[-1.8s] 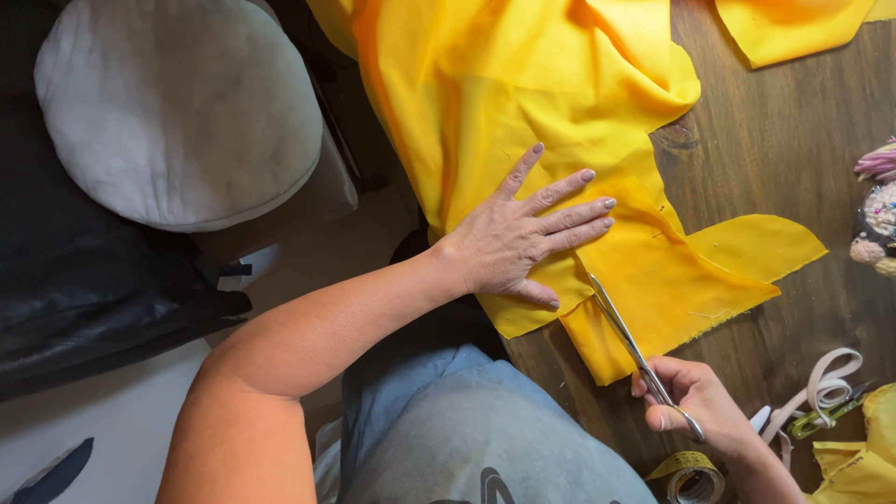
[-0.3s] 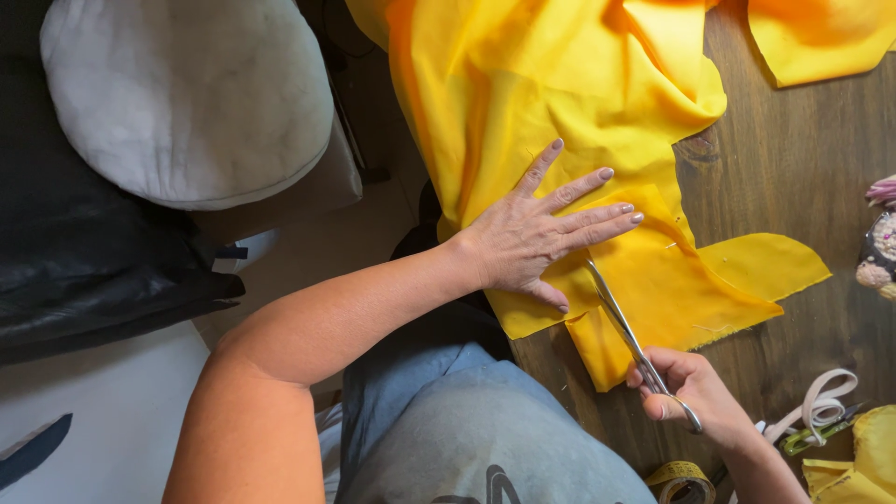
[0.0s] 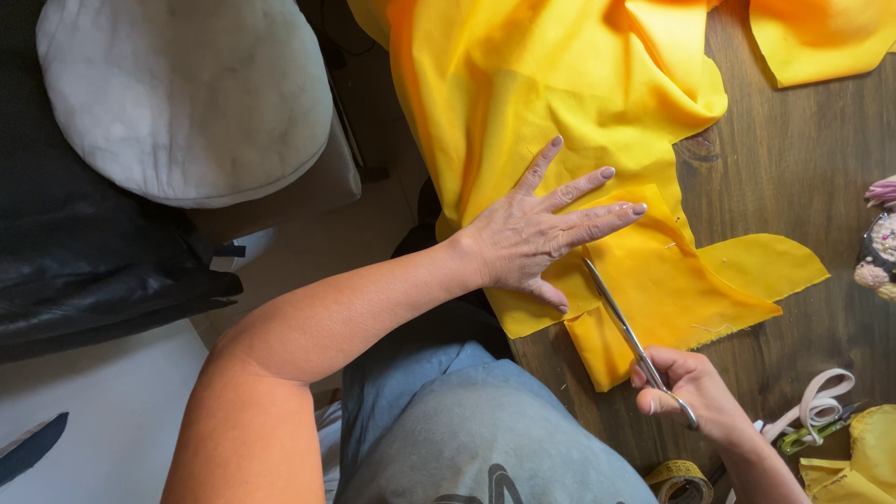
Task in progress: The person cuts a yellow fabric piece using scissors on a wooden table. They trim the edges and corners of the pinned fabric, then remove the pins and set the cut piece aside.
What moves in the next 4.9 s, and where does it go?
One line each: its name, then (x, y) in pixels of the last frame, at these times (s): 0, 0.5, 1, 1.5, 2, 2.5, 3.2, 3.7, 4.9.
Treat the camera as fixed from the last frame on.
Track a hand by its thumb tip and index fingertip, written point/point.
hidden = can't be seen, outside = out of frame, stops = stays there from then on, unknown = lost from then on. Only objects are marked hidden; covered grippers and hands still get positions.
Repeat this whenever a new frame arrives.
metal scissors: (633, 344) (626, 336) (622, 331) (614, 327) (609, 318) (607, 309) (599, 292) (598, 292) (727, 302)
large yellow fabric: (539, 105) (540, 107) (540, 106) (538, 105) (537, 103) (536, 103) (534, 98) (534, 98) (583, 43)
left hand: (557, 312)/(638, 215) (556, 315)/(637, 214) (555, 312)/(638, 212) (550, 330)/(565, 298) (546, 331)/(558, 299) (541, 328)/(555, 303) (539, 327)/(551, 307) (535, 304)/(533, 301) (608, 313)/(683, 289)
right hand: (640, 402)/(642, 390) (628, 395)/(638, 384) (620, 387)/(632, 382) (616, 379)/(605, 362) (600, 366)/(611, 364) (596, 360)/(604, 353) (586, 344)/(598, 336) (583, 341)/(600, 338) (686, 290)/(730, 314)

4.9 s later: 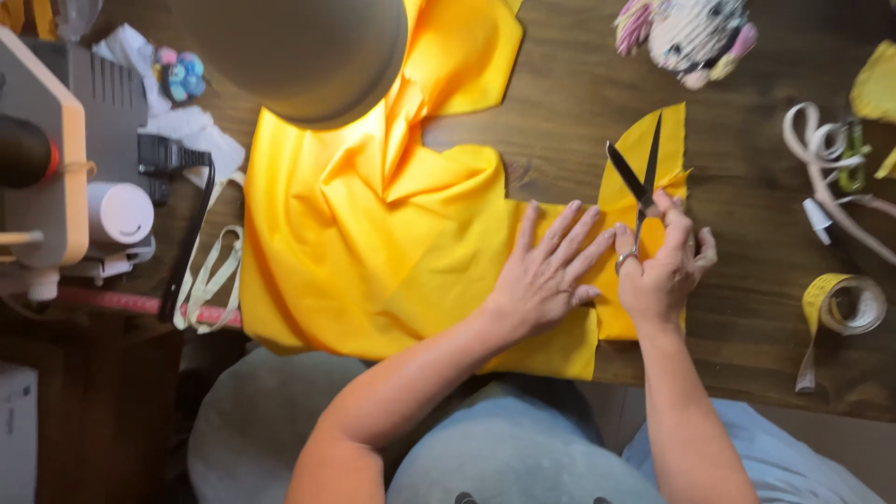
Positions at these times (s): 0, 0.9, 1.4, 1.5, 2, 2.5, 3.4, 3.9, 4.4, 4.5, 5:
metal scissors: (645, 200) (610, 214) (610, 218) (611, 217) (586, 385) (554, 386) (505, 357) (506, 351) (508, 334) (507, 335) (504, 314)
large yellow fabric: (392, 224) (381, 210) (382, 206) (384, 206) (375, 204) (373, 201) (368, 203) stops
left hand: (603, 296)/(613, 232) (513, 318)/(546, 280) (510, 329)/(539, 271) (494, 339)/(531, 275) (489, 336)/(486, 341) (460, 349)/(475, 262) (459, 352)/(474, 267) (456, 351)/(470, 267) (455, 351)/(474, 269) (454, 349)/(473, 267) (454, 350)/(467, 264)
right hand: (618, 225)/(658, 204) (582, 238)/(633, 216) (573, 238)/(626, 218) (581, 239)/(629, 215) (571, 444)/(571, 426) (555, 435)/(545, 428) (476, 389)/(485, 381) (476, 385)/(489, 390) (480, 369)/(495, 374) (480, 367)/(495, 375) (478, 350)/(487, 354)

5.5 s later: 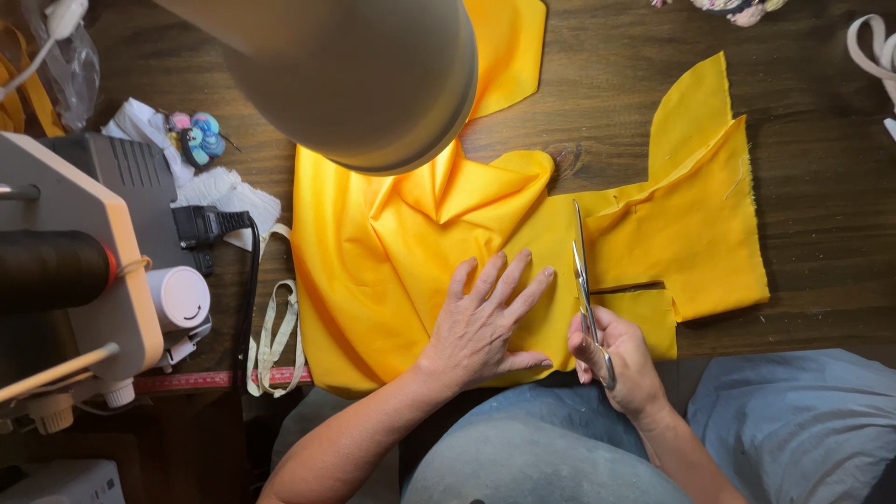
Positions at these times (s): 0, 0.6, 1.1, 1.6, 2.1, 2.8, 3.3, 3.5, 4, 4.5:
metal scissors: (585, 297) (579, 265) (635, 297) (684, 236) (760, 205) (700, 422) (677, 402) (674, 388) (683, 379) (666, 415)
large yellow fabric: (427, 231) (431, 218) (429, 217) (435, 211) (470, 149) stops
small pinned yellow fabric piece: (683, 220) (683, 220) (683, 220) (683, 220) (754, 170) (787, 206) (792, 213) (790, 214) (791, 214) (791, 249)
left hand: (548, 362)/(548, 273) (548, 359)/(547, 272) (462, 295)/(458, 288) (457, 376)/(431, 339) (682, 285)/(728, 254) (739, 318)/(785, 267) (743, 321)/(783, 275) (739, 320)/(785, 274) (742, 320)/(787, 274) (732, 404)/(773, 310)
right hand: (572, 340)/(573, 340) (561, 302)/(567, 310) (598, 342)/(613, 338) (663, 263)/(714, 236) (761, 230)/(792, 177) (700, 473)/(662, 451) (666, 439)/(632, 417) (652, 413)/(632, 401) (649, 399)/(641, 408) (643, 447)/(625, 432)

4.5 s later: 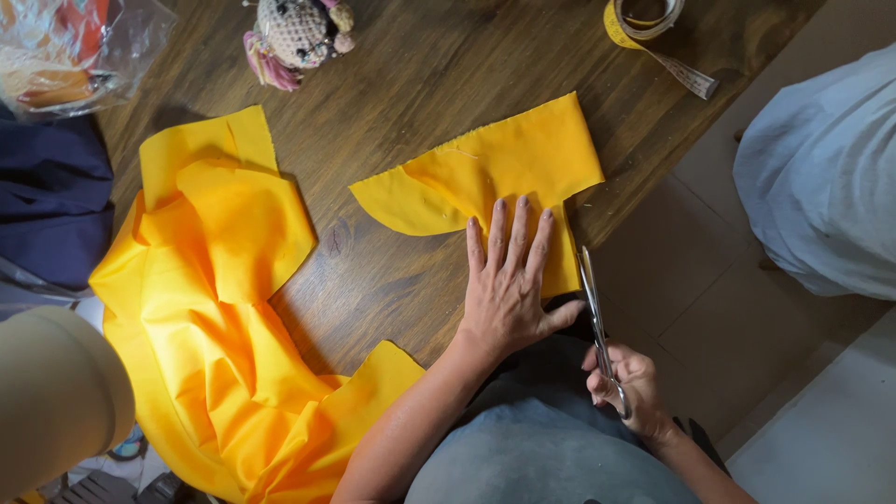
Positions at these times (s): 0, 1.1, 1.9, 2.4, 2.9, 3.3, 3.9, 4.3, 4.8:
metal scissors: (599, 333) (596, 323) (598, 331) (593, 310) stops
small pinned yellow fabric piece: (500, 174) (512, 182) stops
left hand: (590, 308)/(549, 215) (559, 278)/(565, 233) (559, 281)/(566, 235) stops
right hand: (590, 381)/(586, 371) (589, 372)/(584, 363) (585, 381)/(587, 379) (575, 358)/(588, 371) (574, 354)/(576, 358) (567, 351)/(582, 365) (565, 340)/(572, 347) (562, 344)/(568, 352) (567, 352)/(573, 358)

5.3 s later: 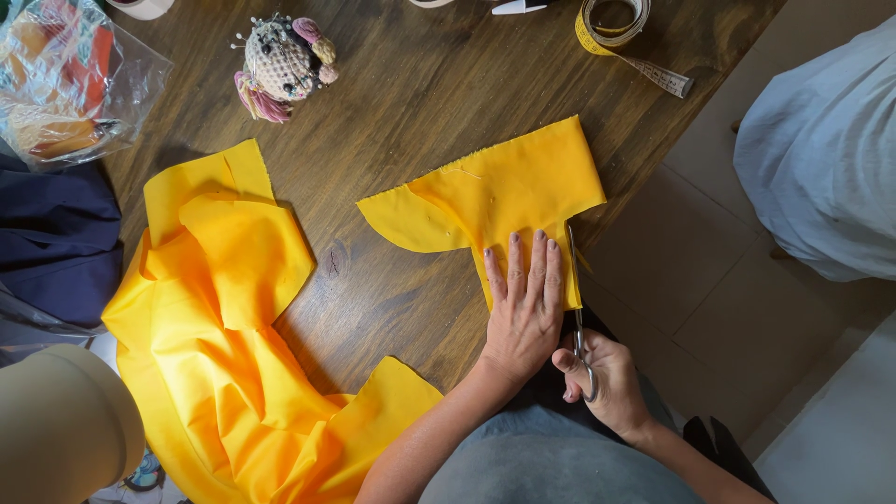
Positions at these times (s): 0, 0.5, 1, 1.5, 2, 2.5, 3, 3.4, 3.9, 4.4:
metal scissors: (578, 314) (580, 315) (579, 314) (579, 314) (591, 308) (597, 286) (607, 279) (680, 262) (617, 330) (596, 318)
small pinned yellow fabric piece: (507, 196) (508, 196) (508, 195) (509, 201) (497, 234) (498, 243) (499, 244) (461, 209) (450, 203) (452, 211)
left hand: (552, 292)/(554, 245) (550, 292)/(553, 245) (553, 294)/(555, 246) (556, 214)/(580, 172) (551, 235)/(549, 175) (548, 242)/(530, 182) (553, 239)/(521, 183) (520, 196)/(474, 139) (545, 336)/(526, 273) (477, 309)/(469, 273)
right hand: (556, 354)/(567, 366) (557, 353)/(564, 362) (557, 349)/(568, 361) (557, 345)/(570, 359) (558, 338)/(598, 322) (583, 340)/(617, 308) (603, 332)/(642, 311) (649, 306)/(668, 309) (651, 380)/(644, 378) (613, 370)/(619, 360)

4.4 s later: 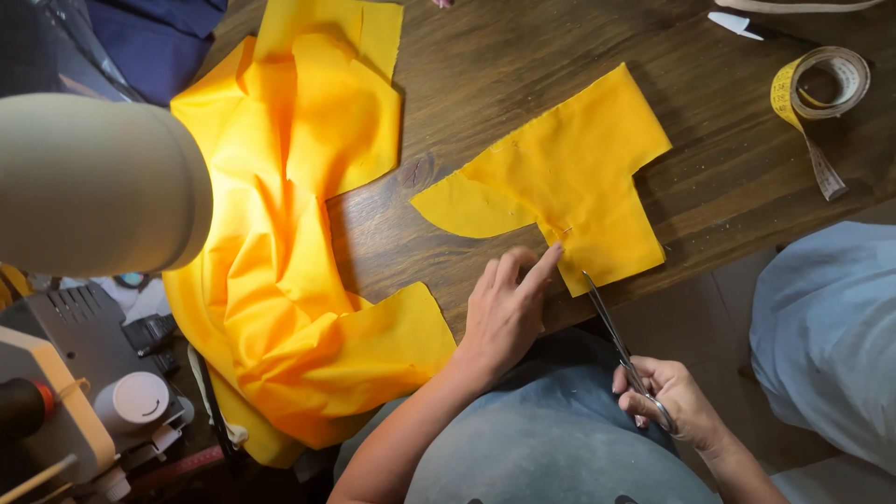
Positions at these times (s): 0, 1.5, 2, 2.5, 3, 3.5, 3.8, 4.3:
metal scissors: (620, 347) (579, 231) (573, 234) (573, 236) (568, 233) (577, 216) (596, 201) (593, 222)
small pinned yellow fabric piece: (571, 182) (556, 171) (557, 171) (562, 170) (562, 173) (562, 177) (558, 181) (550, 182)
left hand: (536, 284)/(556, 248) (557, 289)/(557, 254) (553, 291)/(558, 262) (568, 292)/(567, 257) (579, 282)/(570, 259) (561, 264)/(561, 263) (554, 267)/(559, 263) (550, 291)/(557, 277)
right hand: (614, 399)/(620, 393) (579, 245)/(587, 232) (579, 246)/(587, 233) (584, 244)/(586, 234) (581, 246)/(587, 233) (583, 243)/(592, 228) (581, 247)/(603, 227) (570, 249)/(586, 247)

